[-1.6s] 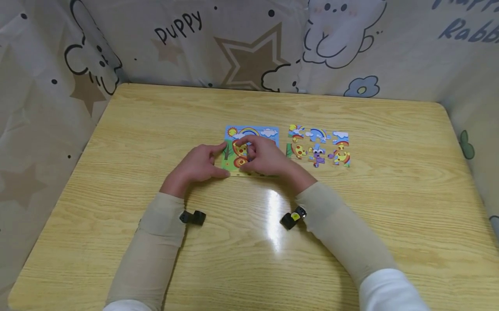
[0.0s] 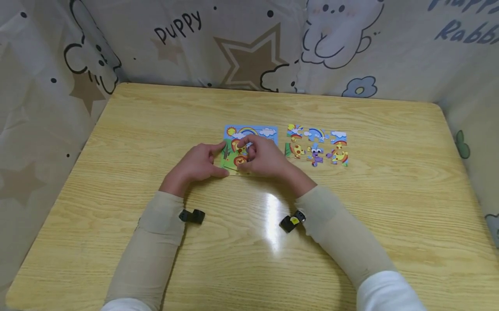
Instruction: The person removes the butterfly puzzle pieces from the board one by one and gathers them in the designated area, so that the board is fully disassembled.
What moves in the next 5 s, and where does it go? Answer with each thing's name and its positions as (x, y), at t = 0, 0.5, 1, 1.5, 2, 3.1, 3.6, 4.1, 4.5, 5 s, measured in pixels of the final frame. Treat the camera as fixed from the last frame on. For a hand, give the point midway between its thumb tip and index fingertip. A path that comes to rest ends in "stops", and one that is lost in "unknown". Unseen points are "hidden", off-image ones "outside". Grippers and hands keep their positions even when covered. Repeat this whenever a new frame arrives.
green corner puzzle piece with left wing tip: (232, 162) (231, 160) (236, 160) (254, 164) (274, 170) (293, 175) stops
right hand: (238, 158) (237, 163) (242, 162) (257, 166) (276, 172) (294, 177) (276, 166) (259, 163) stops

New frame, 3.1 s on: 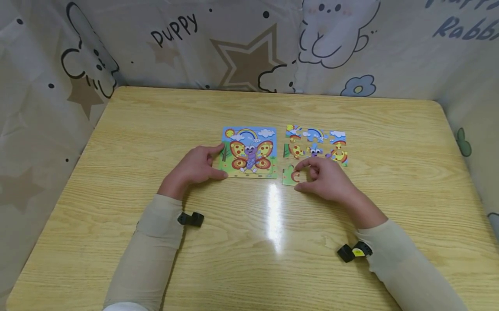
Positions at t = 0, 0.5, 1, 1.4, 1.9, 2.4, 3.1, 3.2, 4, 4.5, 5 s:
puzzle piece with purple butterfly lower body: (249, 167) (249, 167) (249, 167) (249, 167) (249, 167) (249, 167) (247, 166) (247, 167) (268, 170) (285, 172) (303, 173)
right hand: (293, 178) (275, 167) (258, 165) (255, 164) (255, 165) (255, 165) (251, 168) (251, 168) (272, 171) (288, 174) (306, 175)

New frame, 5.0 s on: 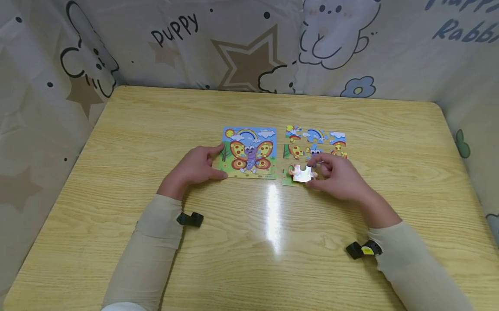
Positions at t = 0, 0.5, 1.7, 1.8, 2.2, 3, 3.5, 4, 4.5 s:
puzzle piece with purple butterfly lower body: (302, 174) (312, 178) hidden hidden hidden hidden hidden hidden hidden
green corner puzzle piece with orange right wing: (264, 166) (264, 166) (264, 166) (264, 166) (264, 166) (264, 166) (263, 163) (268, 166) (287, 168)
right hand: (305, 176) (314, 179) (300, 170) (293, 169) (278, 166) (266, 164) (265, 164) (272, 167) (290, 170)

